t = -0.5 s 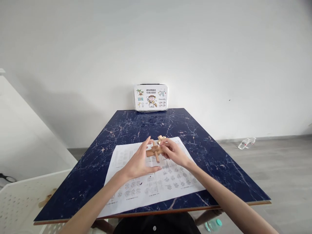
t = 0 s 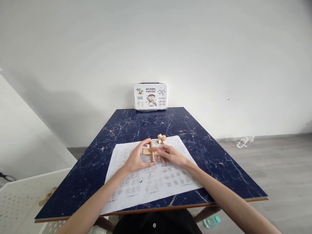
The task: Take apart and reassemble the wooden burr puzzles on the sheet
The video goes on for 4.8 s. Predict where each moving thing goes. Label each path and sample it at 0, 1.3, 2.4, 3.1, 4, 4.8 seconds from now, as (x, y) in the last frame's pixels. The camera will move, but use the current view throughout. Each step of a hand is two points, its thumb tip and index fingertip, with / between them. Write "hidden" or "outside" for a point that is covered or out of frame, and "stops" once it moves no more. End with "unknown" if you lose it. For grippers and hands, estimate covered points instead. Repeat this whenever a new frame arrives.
left hand: (156, 163)/(150, 139) (155, 164)/(152, 141) (155, 164)/(155, 147) (153, 157)/(153, 150) (155, 166)/(154, 144) (156, 169)/(155, 145)
right hand: (158, 151)/(157, 152) (160, 150)/(162, 152) (157, 155)/(158, 155) (159, 150)/(161, 151) (159, 151)/(162, 157) (157, 154)/(159, 159)

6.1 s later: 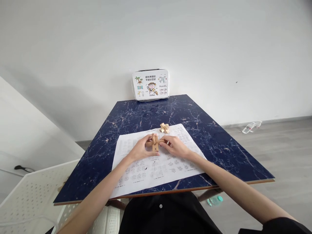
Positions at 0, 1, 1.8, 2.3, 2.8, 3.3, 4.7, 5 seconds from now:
brown wooden slat burr puzzle: (155, 143) (152, 141) (144, 135) (147, 135) (154, 143) stops
slotted brown wooden slat: hidden (154, 147) (157, 141) (153, 151) (150, 156) stops
left hand: (160, 155)/(158, 135) (159, 150)/(155, 140) (153, 140)/(150, 136) (147, 131)/(153, 138) (154, 140)/(154, 144) (153, 139)/(152, 145) (150, 135)/(150, 144) (154, 136)/(154, 146)
right hand: (160, 142)/(162, 146) (160, 148)/(160, 151) (164, 136)/(167, 142) (159, 145)/(158, 139) (159, 145)/(157, 143) (158, 148)/(157, 147) (156, 152)/(155, 151) (153, 157)/(151, 152)

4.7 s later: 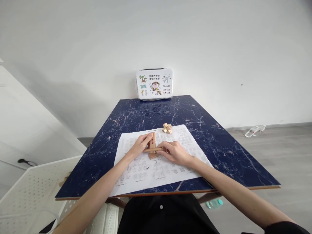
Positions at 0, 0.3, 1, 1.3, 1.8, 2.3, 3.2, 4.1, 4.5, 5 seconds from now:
brown wooden slat burr puzzle: (153, 144) (154, 142) (149, 137) (145, 137) (162, 151) (158, 149) (131, 134) (128, 137) stops
small pale wooden burr puzzle: (167, 128) (167, 128) (167, 128) (167, 128) (167, 128) (167, 128) (167, 128) (167, 128) (165, 129) (158, 136)
left hand: (153, 133)/(152, 143) (156, 135)/(156, 145) (147, 128)/(147, 138) (145, 128)/(144, 138) (166, 155)/(162, 153) (163, 156)/(164, 145) (136, 134)/(133, 130) (154, 145)/(152, 149) (154, 145)/(151, 148) (158, 145)/(152, 137)
right hand: (158, 151)/(158, 150) (155, 156)/(153, 151) (156, 156)/(151, 155) (162, 141)/(161, 142) (164, 138)/(162, 143) (164, 136)/(164, 139) (165, 139)/(163, 140) (168, 131)/(170, 127) (165, 134)/(165, 128) (161, 137)/(164, 139)

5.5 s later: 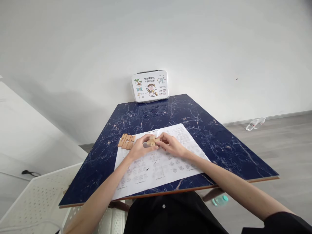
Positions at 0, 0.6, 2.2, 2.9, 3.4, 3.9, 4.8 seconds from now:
small pale wooden burr puzzle: (153, 140) (153, 141) (154, 137) (156, 139) (157, 137) (162, 131) (154, 144)
left hand: (157, 148)/(156, 137) (157, 148)/(157, 138) (152, 137)/(156, 134) (159, 149)/(157, 134) (158, 146)/(154, 132) (149, 140)/(144, 131) (154, 137)/(155, 141)
right hand: (157, 142)/(159, 143) (158, 140)/(160, 143) (157, 142)/(159, 142) (160, 136)/(166, 145) (163, 132)/(170, 142) (166, 129)/(170, 137) (158, 145)/(160, 148)

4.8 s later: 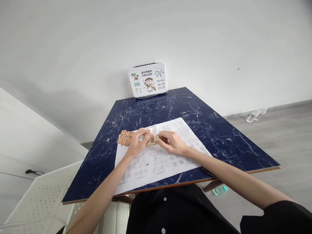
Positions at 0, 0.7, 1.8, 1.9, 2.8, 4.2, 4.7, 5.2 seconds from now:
small pale wooden burr puzzle: (152, 140) (150, 131) (147, 136) (147, 136) (136, 136) stops
left hand: (152, 133)/(153, 137) (144, 128)/(145, 129) (152, 139)/(151, 129) (154, 142)/(152, 131) (155, 142)/(156, 139) (156, 146)/(157, 143) stops
right hand: (156, 140)/(158, 144) (160, 134)/(161, 133) (158, 143)/(150, 137) (159, 142)/(151, 135) (159, 142)/(155, 143) (160, 144)/(158, 148) stops

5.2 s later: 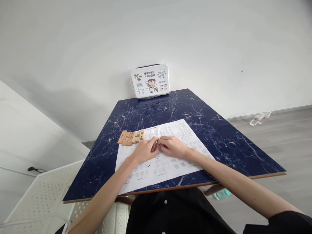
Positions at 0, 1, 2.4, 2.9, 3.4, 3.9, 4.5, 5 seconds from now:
brown wooden slat burr puzzle: (126, 138) (126, 138) (126, 139) (123, 139) (117, 138) (156, 138) (162, 134) (155, 134)
left hand: (157, 148)/(159, 144) (158, 147)/(159, 144) (131, 139)/(125, 135) (127, 140)/(120, 140) (121, 140)/(117, 140) (162, 137)/(163, 134) (163, 136)/(165, 136) (150, 126)/(155, 131)
right hand: (162, 146)/(160, 149) (162, 145)/(159, 149) (162, 146)/(157, 149) (162, 145)/(157, 149) (162, 146)/(157, 149) (160, 135)/(163, 139) (169, 123)/(173, 130) (167, 125)/(170, 129)

